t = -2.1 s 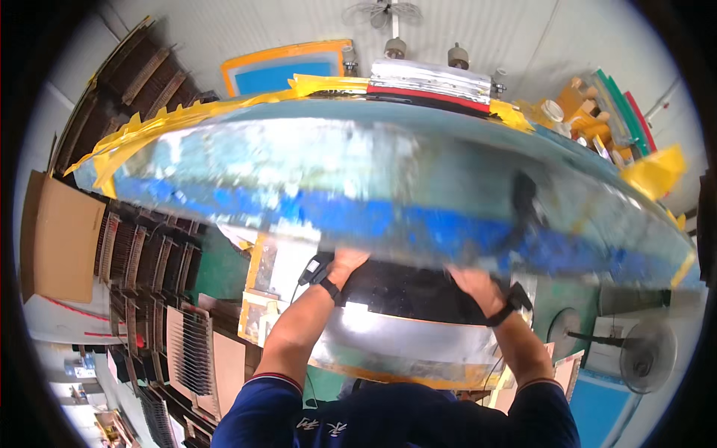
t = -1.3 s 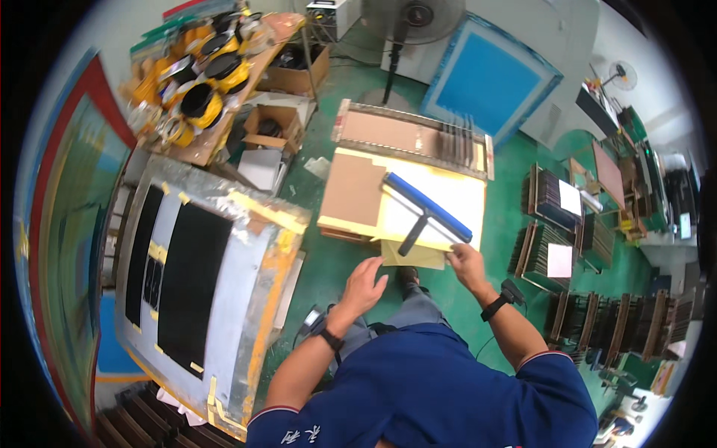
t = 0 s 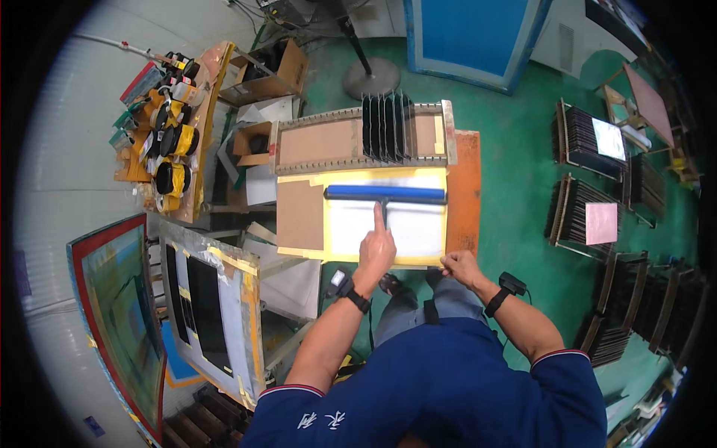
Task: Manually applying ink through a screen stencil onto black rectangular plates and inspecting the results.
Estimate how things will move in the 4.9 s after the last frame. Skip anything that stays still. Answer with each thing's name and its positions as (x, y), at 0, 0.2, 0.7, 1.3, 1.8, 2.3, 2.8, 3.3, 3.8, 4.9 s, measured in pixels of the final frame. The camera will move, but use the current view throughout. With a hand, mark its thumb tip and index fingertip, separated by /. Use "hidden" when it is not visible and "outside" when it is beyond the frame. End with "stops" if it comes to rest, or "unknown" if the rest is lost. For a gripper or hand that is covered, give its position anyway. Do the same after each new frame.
blue roller with black handle: (384, 196) (383, 228) (382, 273) (205, 328) (191, 317) (187, 312) (194, 317) (196, 318) (197, 324) (347, 236)
left hand: (389, 235)/(373, 208) (387, 264)/(370, 236) (386, 312)/(368, 289) (225, 350)/(206, 349) (195, 325)/(191, 325) (195, 319)/(188, 321) (203, 324)/(192, 326) (208, 325)/(196, 328) (213, 339)/(198, 341) (262, 314)/(255, 304)
right hand: (441, 258)/(442, 268) (442, 260)/(439, 265) (453, 269)/(450, 267) (371, 292)/(378, 289) (242, 278)/(239, 273) (248, 280)/(244, 276) (245, 281)/(240, 278) (248, 278)/(245, 276) (255, 282)/(256, 278) (337, 275)/(339, 273)

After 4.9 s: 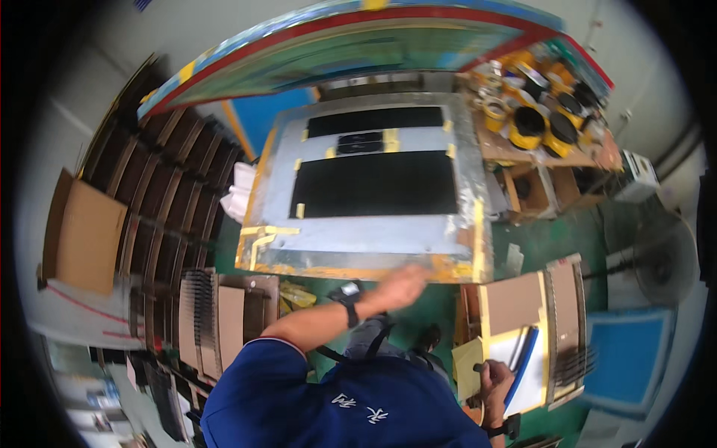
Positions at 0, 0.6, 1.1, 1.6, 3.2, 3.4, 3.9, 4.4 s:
yellow-taped printing screen frame: (364, 50) (364, 50) (364, 50) (364, 50) (347, 175) (351, 176) (359, 174) (359, 174)
metal squeegee with red blade: hidden hidden (359, 59) hidden (331, 99) (312, 135) (294, 158) (313, 161)
left hand: (422, 285)/(430, 272) (339, 173)/(333, 159) (339, 171)/(335, 160) (292, 197)/(290, 187) (291, 255)/(296, 265) (288, 249)/(295, 257) (299, 186)/(306, 179) (298, 190)/(309, 180)
right hand: (486, 366)/(486, 365) (409, 202)/(410, 183) (396, 158)/(399, 148) (417, 70)/(412, 47) (374, 108)/(365, 101) (371, 151)/(359, 144) (377, 184)/(371, 179) (388, 198)/(386, 189)

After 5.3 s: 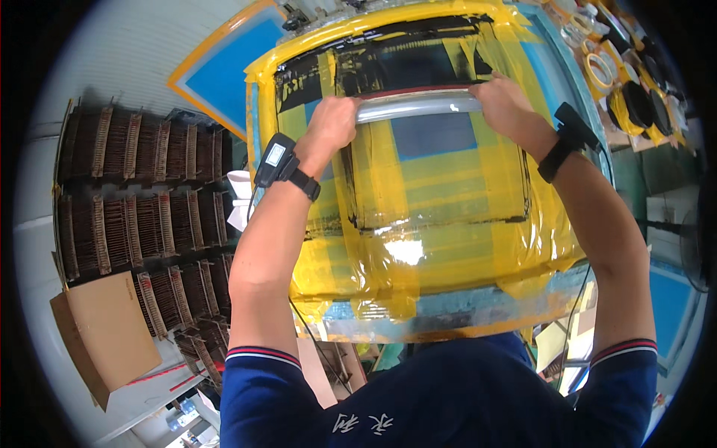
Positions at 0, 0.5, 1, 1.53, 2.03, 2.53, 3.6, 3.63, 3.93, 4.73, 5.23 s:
yellow-taped printing screen frame: (420, 168) (420, 168) (420, 168) (416, 154) (322, 46) outside stops
metal squeegee with red blade: (414, 105) (394, 43) outside (108, 182) (108, 182) hidden hidden hidden hidden hidden hidden
small black rectangular plate: (432, 136) (432, 136) (432, 136) (432, 136) (432, 136) (432, 136) (400, 237) (390, 263) (326, 405) (325, 436) (329, 436)
left hand: (346, 118)/(357, 110) (343, 144)/(337, 110) (355, 339)/(354, 323) (330, 335)/(323, 326) (361, 251)/(362, 231) (384, 159)/(379, 148) (335, 257)/(331, 229) (324, 286)/(319, 257) (289, 413)/(278, 392) outside/(329, 433) outside/(332, 431)
right hand: (488, 104)/(482, 104) (456, 60)/(442, 48) outside (567, 249)/(574, 214) unknown

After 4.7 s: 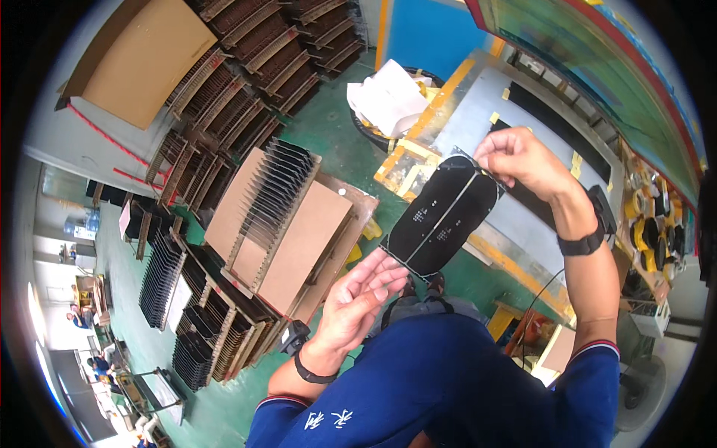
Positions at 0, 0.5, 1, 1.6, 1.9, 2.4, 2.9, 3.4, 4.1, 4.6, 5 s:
small black rectangular plate: (443, 216) (445, 219) (447, 210) (447, 211) (416, 228) (406, 232) (407, 235) (405, 237) (407, 237) (381, 252) (376, 255)
left hand: (386, 293)/(387, 251) (389, 293)/(391, 252) (394, 289)/(394, 247) (389, 275)/(388, 238) (354, 233)/(361, 220) (343, 225)/(353, 215) (345, 226)/(353, 213) (344, 224)/(352, 212) (362, 207)/(362, 195) (354, 195)/(352, 198) (351, 197)/(347, 204)
right hand: (483, 162)/(477, 167) (478, 155)/(472, 160) (482, 157)/(477, 159) (486, 164)/(481, 168) (478, 209)/(478, 209) unknown

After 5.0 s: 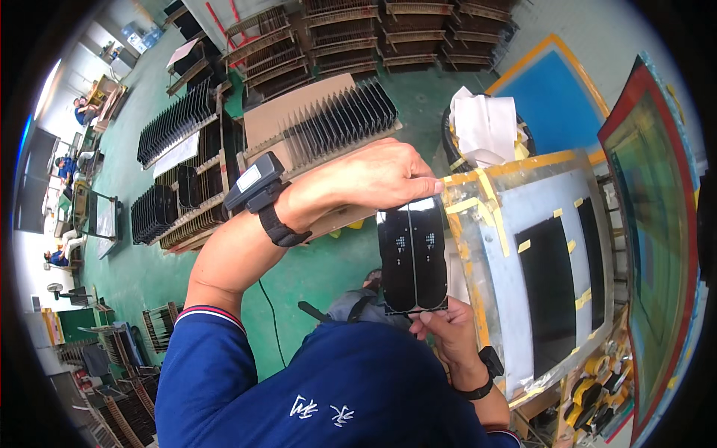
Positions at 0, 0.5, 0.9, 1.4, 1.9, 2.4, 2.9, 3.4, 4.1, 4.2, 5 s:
small black rectangular plate: (412, 251) (414, 248) (416, 250) (418, 251) (419, 256) (410, 263) (414, 261) (421, 253) (444, 266) (458, 277) (486, 295)
left hand: (438, 189)/(423, 189) (436, 188)/(425, 188) (437, 187)/(422, 190) (434, 185)/(416, 189) (432, 192)/(415, 192) (421, 196)/(400, 201) (419, 193)/(404, 195) (432, 189)/(415, 188) (445, 219)/(439, 215) (463, 236)/(457, 231) (421, 260)/(419, 266)
right hand: (423, 314)/(417, 304) (423, 311)/(419, 302) (426, 310)/(421, 302) (432, 309)/(426, 300) (435, 309)/(428, 302) (435, 312)/(429, 306) (437, 311)/(431, 304) (440, 306)/(434, 300) (457, 309)/(453, 309) (467, 317)/(462, 317) (443, 329)/(439, 325)

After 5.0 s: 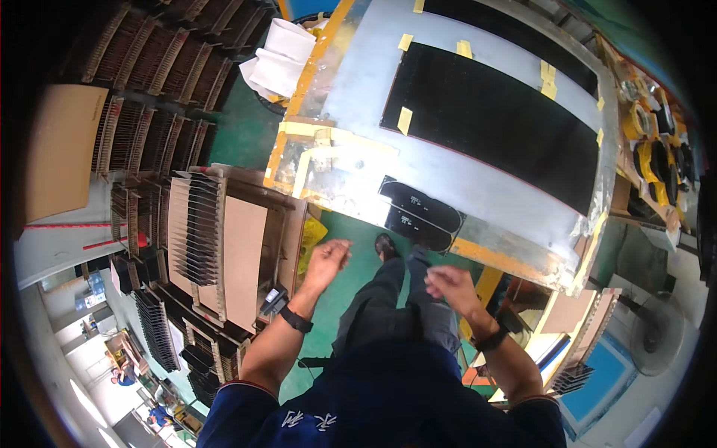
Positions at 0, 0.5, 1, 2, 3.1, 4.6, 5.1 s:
small black rectangular plate: (422, 215) (422, 215) (422, 215) (422, 215) (422, 215) (226, 308) (201, 286)
left hand: (344, 243)/(352, 245) (344, 275)/(350, 277) (339, 285)/(343, 284) (349, 284)/(354, 278) (342, 229)/(344, 216) (210, 319)/(201, 307) (189, 288)/(183, 279)
right hand: (433, 272)/(429, 268) (409, 199)/(404, 195) (398, 199)/(395, 194) (500, 230)/(501, 225) (472, 286)/(470, 280) (269, 303)/(263, 286) (238, 312)/(230, 285)

